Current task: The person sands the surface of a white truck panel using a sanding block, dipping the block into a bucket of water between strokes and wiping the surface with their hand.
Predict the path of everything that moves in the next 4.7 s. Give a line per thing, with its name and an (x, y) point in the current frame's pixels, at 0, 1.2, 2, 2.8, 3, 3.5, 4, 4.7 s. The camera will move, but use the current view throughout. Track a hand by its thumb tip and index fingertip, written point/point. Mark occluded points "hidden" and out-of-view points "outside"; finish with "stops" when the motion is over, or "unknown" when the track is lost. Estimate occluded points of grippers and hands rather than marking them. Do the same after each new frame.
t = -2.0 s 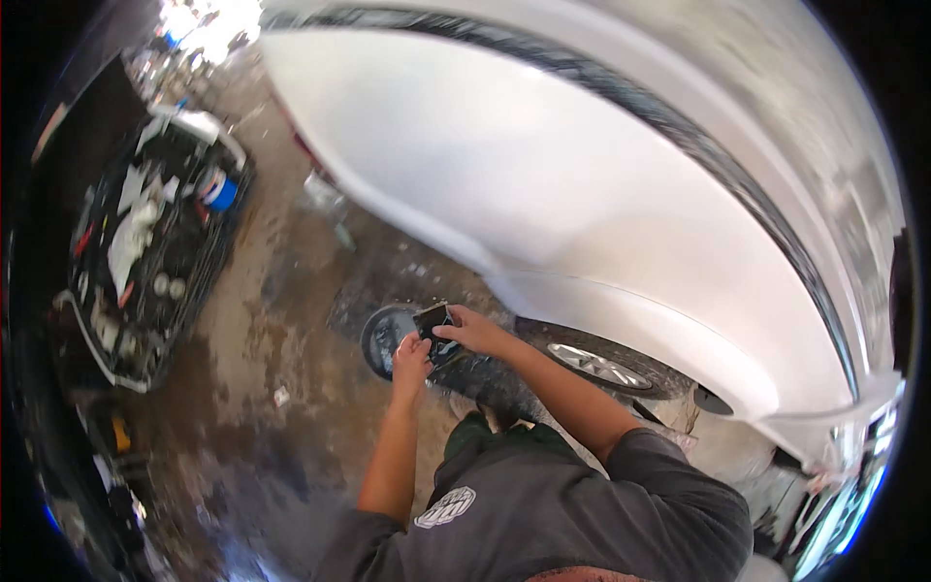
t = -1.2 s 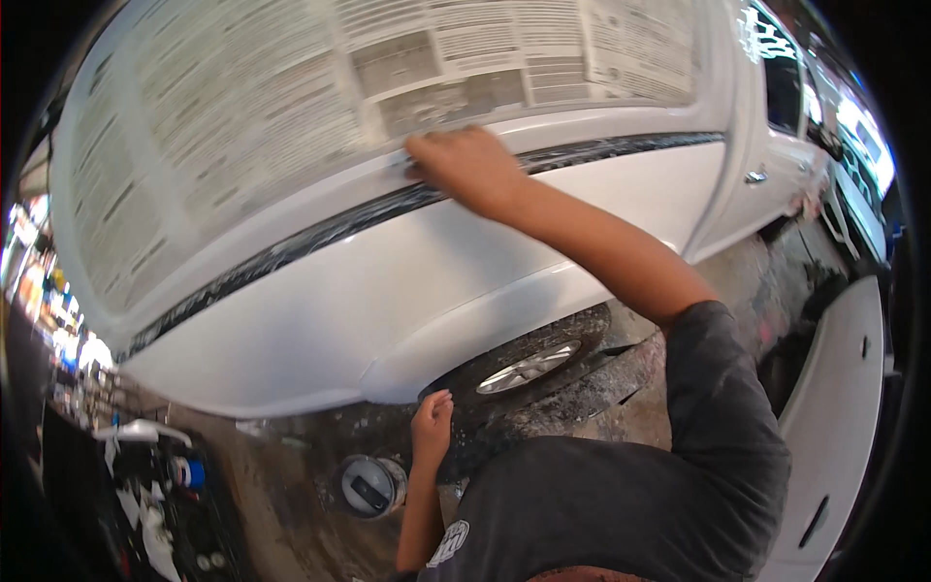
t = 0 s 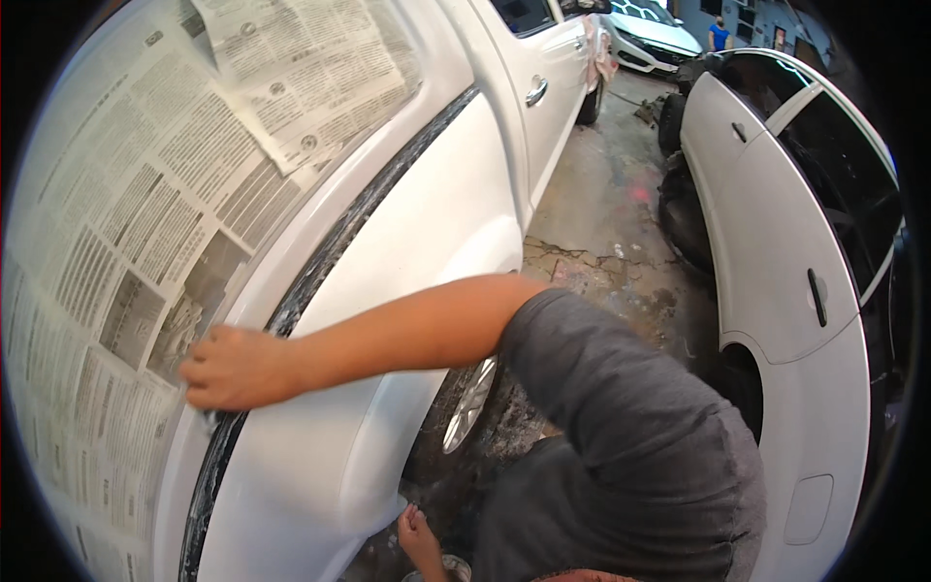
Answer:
black sanding block wrapped in sandpaper: (204, 403) (240, 353) (204, 419) (178, 504) (178, 531) (306, 535) (475, 439) (312, 515)
left hand: (416, 518)/(410, 511) (425, 526)/(416, 523) outside outside outside/(342, 580) (223, 546)/(192, 535) (192, 532)/(163, 518) (237, 543)/(203, 533)
right hand: (220, 391)/(215, 385) (252, 348)/(232, 341) (222, 421)/(193, 425) (192, 502)/(168, 509) (192, 514)/(168, 521) (317, 528)/(297, 532) (478, 446)/(473, 438) (315, 520)/(309, 514)

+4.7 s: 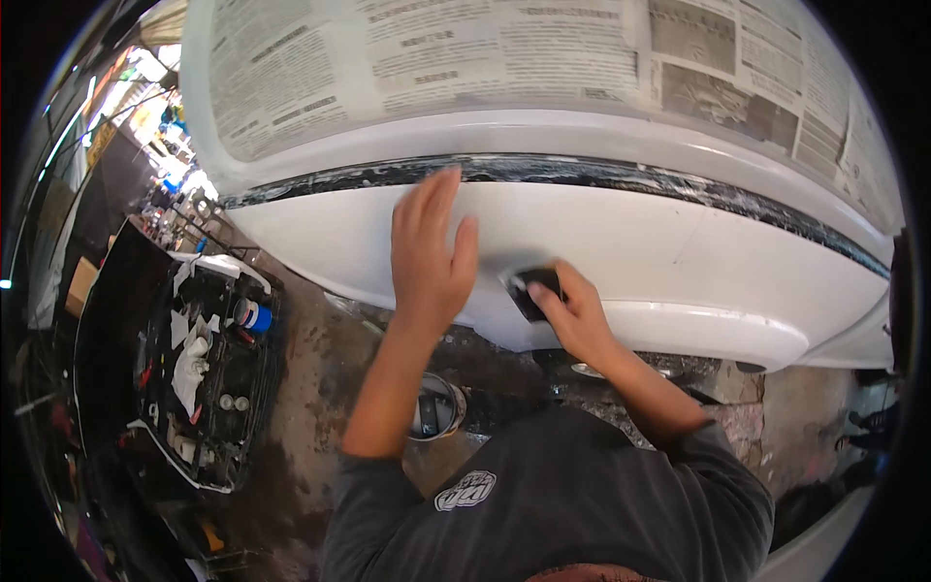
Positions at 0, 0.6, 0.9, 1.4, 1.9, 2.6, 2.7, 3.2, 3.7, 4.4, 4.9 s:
black sanding block wrapped in sandpaper: (534, 290) (448, 271) (373, 157) (363, 165) (398, 151) (386, 161) (430, 157) (373, 163) (368, 164) (338, 165) (361, 156)
left hand: (468, 224)/(456, 179) (432, 254)/(425, 228) (363, 177)/(378, 136) (362, 176)/(372, 137) (424, 150)/(430, 128) (394, 156)/(401, 133) (426, 150)/(437, 127) (393, 154)/(398, 131) (389, 156)/(396, 130) (360, 158)/(367, 137) (388, 150)/(395, 129)
right hand: (531, 295)/(530, 285) (535, 306)/(523, 276) (604, 255)/(596, 247) (605, 252)/(597, 242) (605, 254)/(597, 243) (608, 253)/(597, 243) stops

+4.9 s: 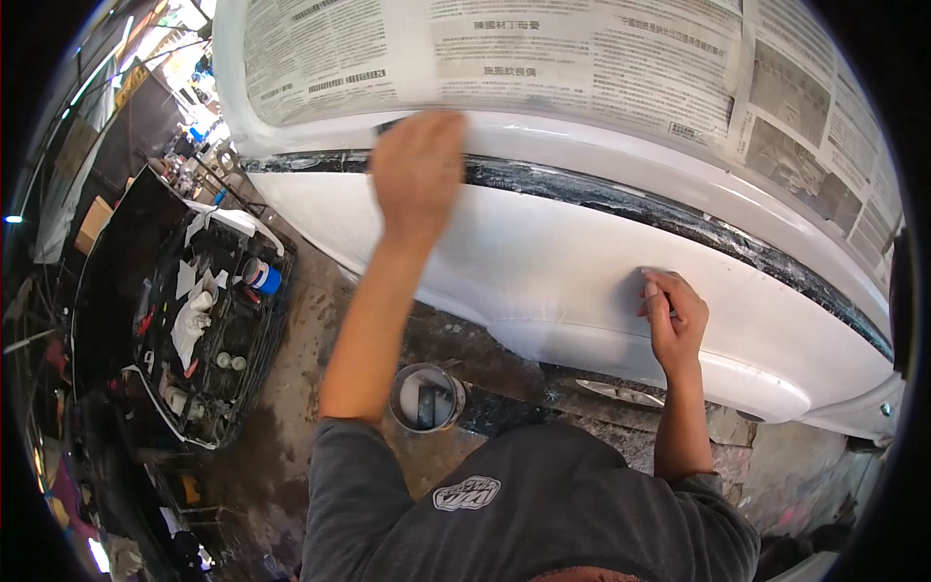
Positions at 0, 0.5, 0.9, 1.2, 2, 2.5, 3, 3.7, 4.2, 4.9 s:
black sanding block wrapped in sandpaper: (410, 140) (431, 141) (450, 147) (469, 157) (407, 114) (406, 118) (414, 118) (409, 119) (421, 133) (341, 147)
left hand: (442, 138)/(453, 118) (465, 140)/(477, 116) (482, 151)/(497, 120) (473, 144)/(489, 119) (429, 109)/(424, 92) (432, 110)/(429, 93) (434, 112)/(432, 95) (430, 113)/(430, 95) (442, 126)/(442, 106) (370, 137)/(372, 123)

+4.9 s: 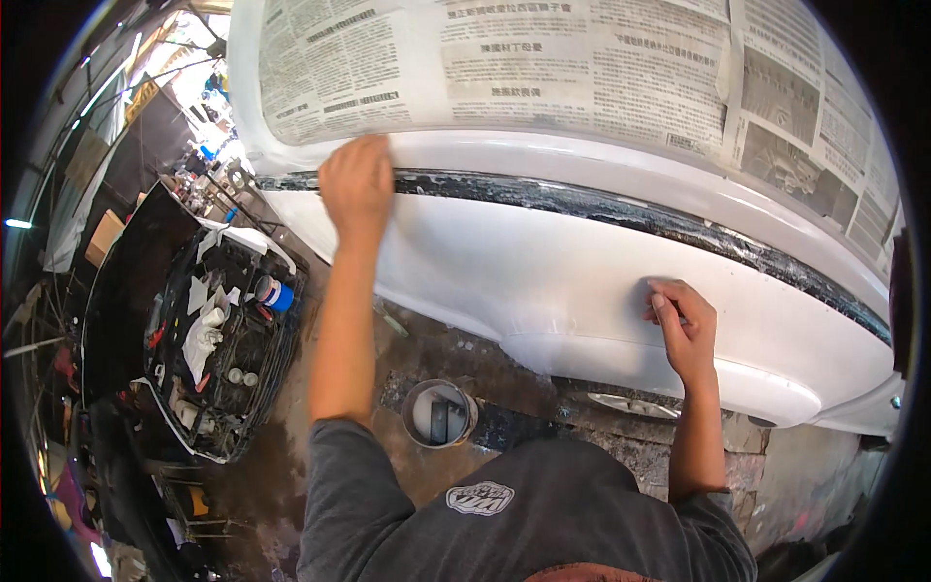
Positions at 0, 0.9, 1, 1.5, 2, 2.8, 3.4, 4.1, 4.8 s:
black sanding block wrapped in sandpaper: (364, 163) (346, 178) (387, 169) (329, 184) (523, 299) (645, 383) (669, 404) (633, 406) (450, 405)
left hand: (391, 154)/(394, 140) (378, 160)/(376, 143) (411, 162)/(410, 142) (370, 165)/(366, 148) (522, 288)/(528, 264) (482, 162)/(483, 134) (648, 196)/(663, 165) (499, 223)/(488, 183) (453, 404)/(457, 401)
right hand: (659, 298)/(651, 289) (589, 386)/(585, 379) (588, 381)/(584, 375) (600, 385)/(596, 377) (577, 334)/(581, 313) (643, 397)/(645, 388) (667, 414)/(671, 406) (640, 410)/(638, 395) (487, 408)/(491, 401)

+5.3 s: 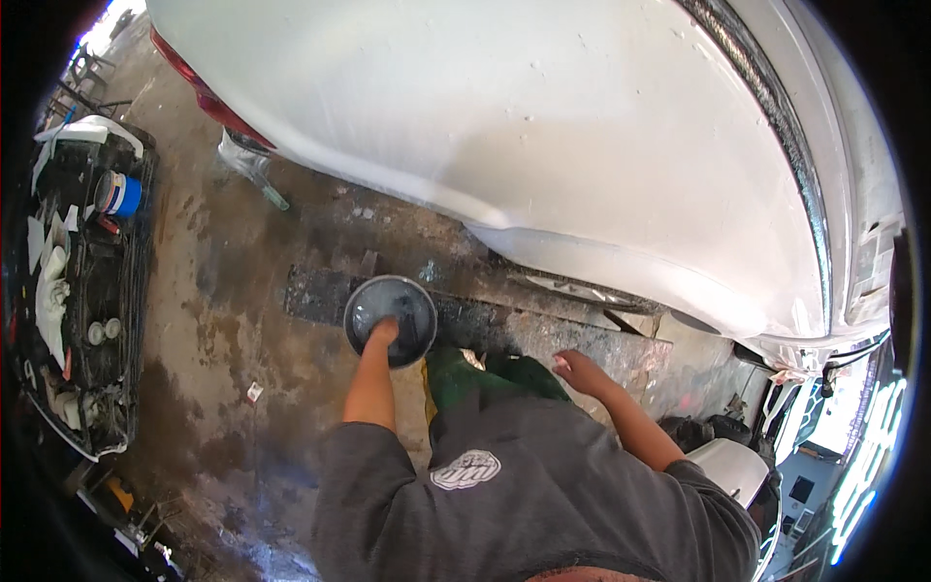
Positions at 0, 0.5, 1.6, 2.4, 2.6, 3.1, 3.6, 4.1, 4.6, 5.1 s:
small gray piece of sandpaper: hidden (396, 309) (668, 293) (751, 277) (829, 211) (828, 182) (818, 145) (828, 166) (836, 197) (841, 218)
left hand: (394, 313)/(385, 318) (401, 307)/(402, 300) (656, 318)/(651, 306) (725, 273)/(730, 267) (705, 276)/(713, 267) (601, 304)/(598, 291) (594, 301)/(593, 287) (604, 305)/(603, 291) (598, 309)/(598, 295) (615, 316)/(613, 302)
right hand: (555, 367)/(556, 357) (459, 325)/(452, 303) (680, 310)/(671, 297) (768, 295)/(776, 284) (821, 232)/(831, 218) (826, 210)/(834, 188) (818, 183)/(822, 169) (827, 198)/(832, 190) (832, 211)/(836, 205) (834, 229)/(839, 224)

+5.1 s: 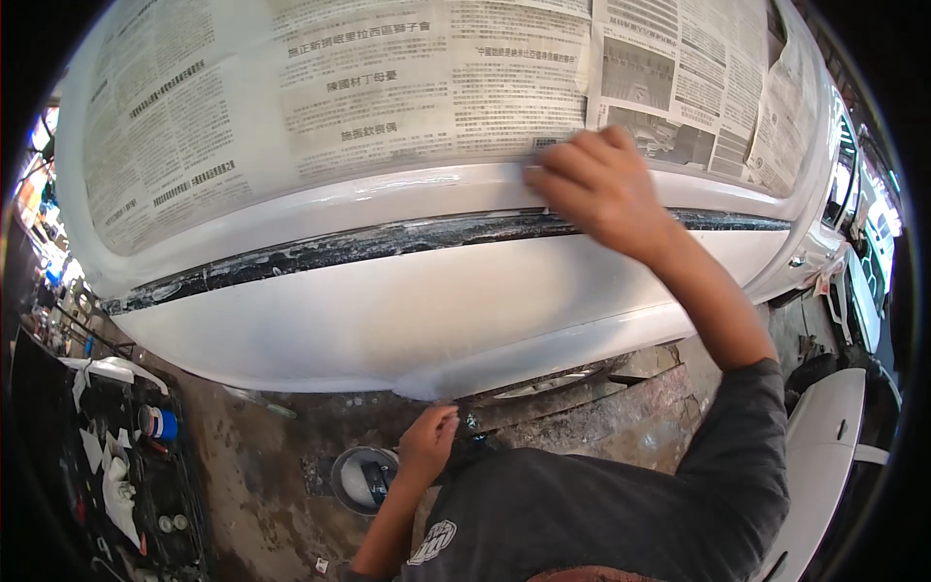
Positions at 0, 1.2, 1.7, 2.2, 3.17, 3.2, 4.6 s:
small gray piece of sandpaper: (532, 172) (371, 198) (279, 211) (205, 231) (369, 276) (387, 298) hidden
left hand: (460, 420)/(458, 409) (418, 418)/(417, 407) (402, 415)/(401, 404) (381, 421)/(378, 410) (241, 301)/(214, 267) (232, 286)/(205, 251) (568, 233)/(593, 180)
right hand: (537, 194)/(533, 182) (382, 219)/(384, 208) (291, 229)/(297, 221) (221, 239)/(225, 234) (378, 278)/(367, 272) (398, 308)/(384, 301) (610, 462)/(608, 466)

